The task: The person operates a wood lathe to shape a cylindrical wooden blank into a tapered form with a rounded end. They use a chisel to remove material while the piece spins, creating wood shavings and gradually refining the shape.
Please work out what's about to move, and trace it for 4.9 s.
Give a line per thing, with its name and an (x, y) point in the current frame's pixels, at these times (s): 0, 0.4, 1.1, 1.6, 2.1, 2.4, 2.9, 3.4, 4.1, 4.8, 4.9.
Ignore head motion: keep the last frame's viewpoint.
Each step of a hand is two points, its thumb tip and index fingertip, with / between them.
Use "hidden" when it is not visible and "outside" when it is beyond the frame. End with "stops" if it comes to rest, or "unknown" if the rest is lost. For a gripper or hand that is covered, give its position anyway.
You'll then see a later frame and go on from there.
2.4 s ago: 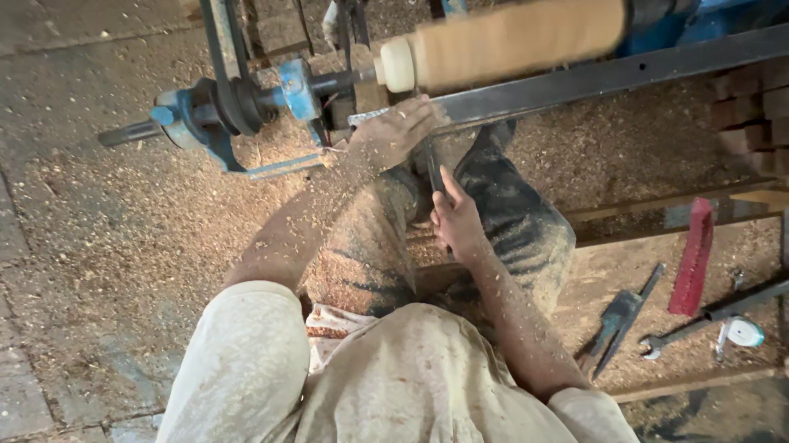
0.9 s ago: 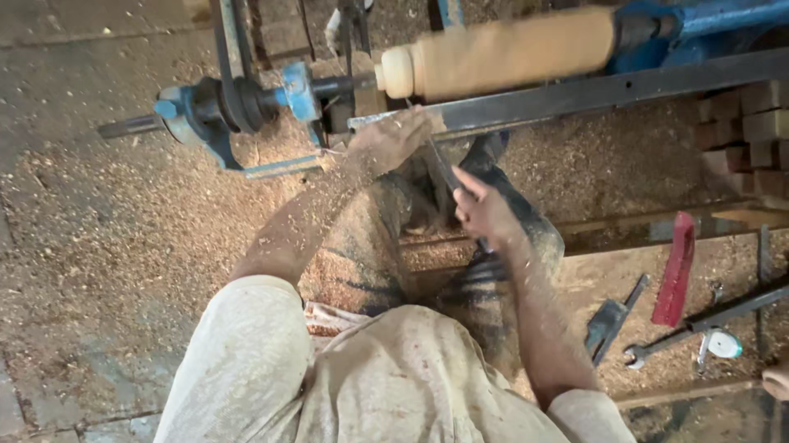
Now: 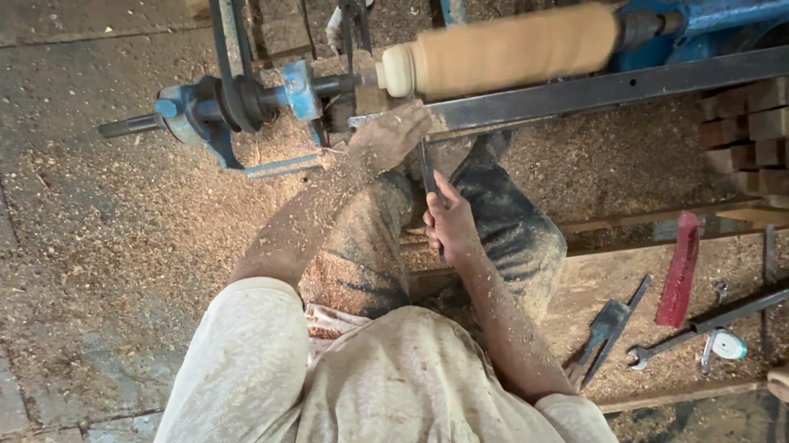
narrow steel turning chisel: (429, 178) (427, 177) (429, 178) (431, 163) (413, 207) (434, 162) (436, 177) (428, 179) (418, 176) (515, 313) (515, 313)
left hand: (411, 139)/(429, 117) (414, 135)/(434, 113) (413, 134)/(438, 111) (420, 126)/(439, 100) (394, 215)/(398, 193) (439, 200)/(440, 203) (401, 154)/(425, 130) (393, 153)/(428, 131) (402, 141)/(428, 120) (336, 205)/(330, 176) (332, 212)/(334, 182)
right hand: (427, 195)/(432, 173) (424, 193)/(429, 171) (424, 193)/(433, 169) (427, 193)/(433, 170) (419, 212)/(412, 188) (440, 209)/(441, 195) (443, 200)/(444, 175) (429, 203)/(435, 180) (412, 199)/(421, 176) (572, 368)/(566, 366) (586, 365)/(579, 364)

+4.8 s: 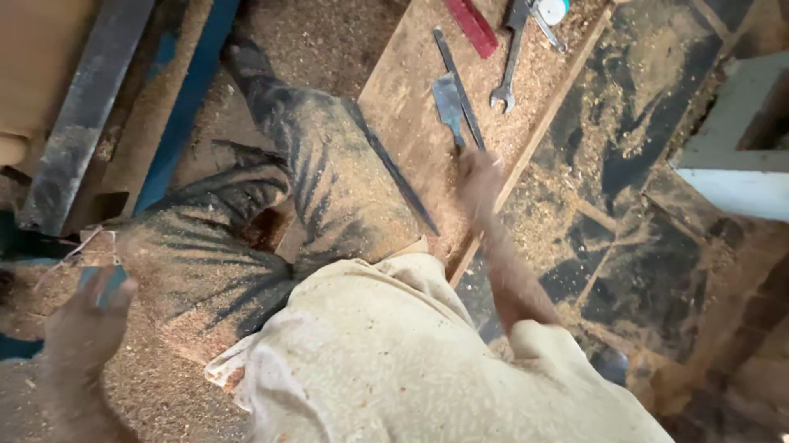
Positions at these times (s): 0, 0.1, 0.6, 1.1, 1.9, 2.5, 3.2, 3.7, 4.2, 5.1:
flat steel chisel with pointed tang: (460, 92) (456, 89) (483, 70) (173, 189) (143, 195) (137, 205) (132, 214) (152, 186) (144, 169) (138, 208)
left hand: (131, 278)/(107, 261) (130, 288)/(112, 263) (100, 238)/(42, 240) (130, 196)/(98, 159) (124, 184)/(99, 144) (124, 180)/(99, 143) (130, 172)/(98, 146) (126, 179)/(79, 151) (111, 169)/(72, 141) (94, 166)/(77, 144)
right hand: (464, 161)/(461, 163) (477, 144)/(475, 149) (494, 97)/(496, 99) (235, 225)/(233, 215) (181, 228)/(178, 191) (158, 235)/(161, 195) (143, 242)/(148, 197) (188, 193)/(185, 201) (183, 188)/(177, 159) (151, 226)/(147, 188)

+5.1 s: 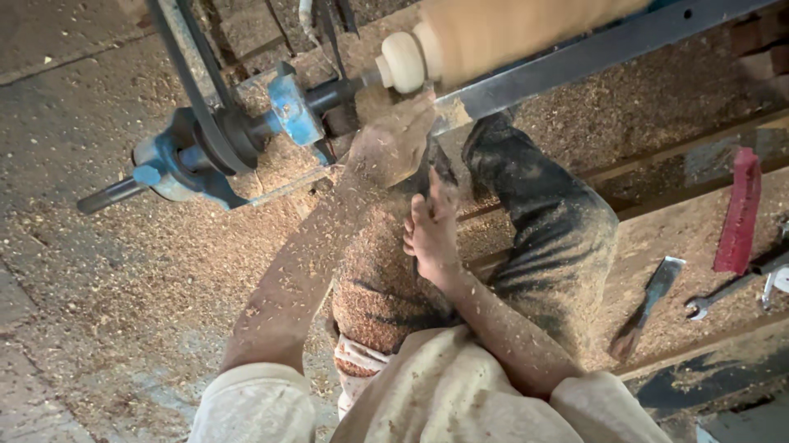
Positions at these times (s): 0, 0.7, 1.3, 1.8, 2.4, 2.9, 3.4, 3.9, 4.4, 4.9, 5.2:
flat steel chisel with pointed tang: (423, 182) (392, 191) (438, 171) (477, 141) (480, 124) (473, 131) (468, 146) (456, 157) (441, 168) (430, 177) (420, 184)
left hand: (422, 127)/(433, 106) (414, 129)/(427, 104) (429, 136)/(438, 104) (429, 152)/(448, 110) (429, 146)/(447, 104) (433, 149)/(445, 102) (436, 144)/(442, 103) (436, 142)/(437, 109) (434, 136)/(434, 107) (432, 133)/(429, 108) (429, 128)/(426, 114)
right hand: (414, 198)/(428, 166) (384, 193)/(408, 164) (436, 198)/(441, 169) (492, 161)/(482, 144) (498, 140)/(484, 118) (490, 153)/(481, 126) (480, 168)/(475, 137) (462, 181)/(461, 150) (441, 189)/(446, 160) (426, 193)/(436, 163) (410, 200)/(424, 172)

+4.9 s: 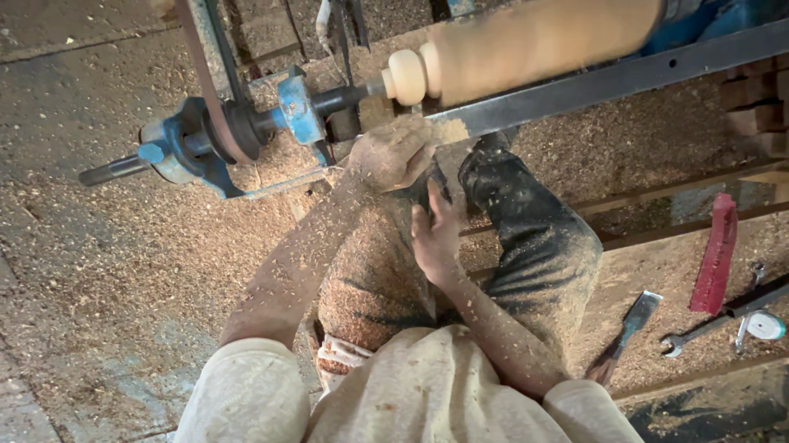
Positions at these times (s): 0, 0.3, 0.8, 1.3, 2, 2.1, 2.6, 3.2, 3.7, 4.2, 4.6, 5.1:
flat steel chisel with pointed tang: (423, 191) (412, 196) (445, 181) (454, 164) (445, 189) (442, 189) (424, 196) (399, 199) (376, 207) (373, 197) (362, 198) (361, 193)
left hand: (428, 148)/(427, 124) (425, 144)/(424, 130) (419, 167)/(442, 139) (422, 155)/(430, 116) (434, 154)/(434, 129) (434, 153)/(431, 132) (433, 148)/(426, 126) (426, 138)/(421, 129) (402, 128)/(405, 119) (405, 126)/(401, 124) (404, 123)/(407, 107) (397, 115)/(394, 111)
right hand: (418, 206)/(431, 179) (402, 211)/(418, 186) (454, 198)/(439, 195) (462, 182)/(457, 153) (444, 201)/(444, 171) (441, 200)/(442, 171) (420, 206)/(427, 177) (386, 202)/(392, 177) (371, 201)/(365, 196) (348, 198)/(351, 188) (329, 192)/(330, 190) (322, 187)/(331, 175)

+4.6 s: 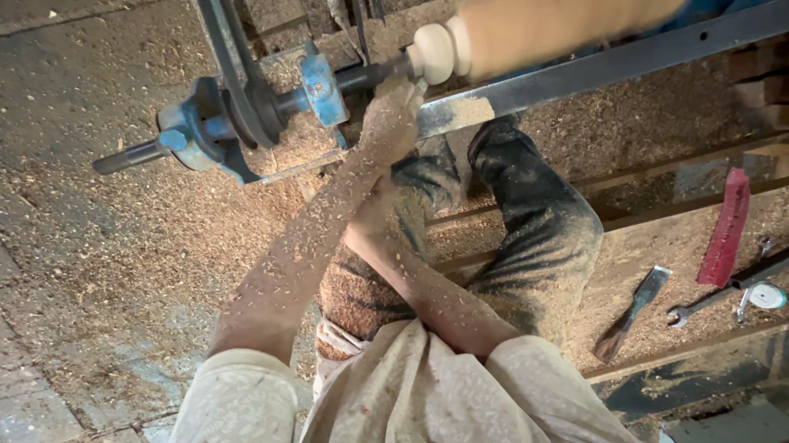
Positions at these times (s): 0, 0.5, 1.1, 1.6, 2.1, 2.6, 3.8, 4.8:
flat steel chisel with pointed tang: (381, 178) (380, 173) (413, 161) (441, 157) (454, 151) (468, 145) (452, 189) (447, 177)
left hand: (422, 99)/(425, 82) (415, 92)/(411, 88) (427, 97)/(418, 100) (432, 100)/(424, 97) (440, 100)/(418, 93) (445, 101)/(424, 109) (435, 166)/(460, 135) (437, 143)/(453, 117)
right hand: (349, 173)/(350, 171) (342, 168)/(350, 156) (407, 177)/(400, 176) (442, 177)/(436, 178) (460, 172)/(452, 173) (474, 162)/(468, 168) (450, 224)/(444, 224) (448, 211)/(451, 181)

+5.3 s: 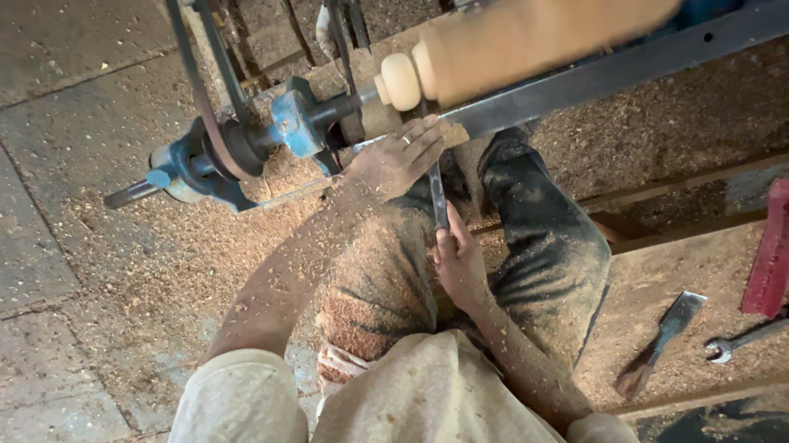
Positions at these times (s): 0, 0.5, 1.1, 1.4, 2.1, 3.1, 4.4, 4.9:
flat steel chisel with pointed tang: (438, 197) (495, 206) (599, 334) stops
red sandpaper strip: (769, 250) (769, 250) (769, 250) (764, 213) (492, 178) (407, 82) (401, 76) (406, 90)
left hand: (423, 163)/(441, 137) (436, 170)/(451, 136) (332, 215)/(331, 205) (324, 232)/(316, 225) (495, 227)/(500, 196) (408, 42)/(409, 31) (402, 46)/(391, 38) (399, 72)/(391, 50)
right hand: (439, 230)/(442, 202) (506, 274)/(506, 227) (685, 351)/(678, 350) (780, 270)/(782, 271) (539, 245)/(533, 229) (416, 131)/(426, 100) (412, 130)/(418, 98) (406, 122)/(413, 122)

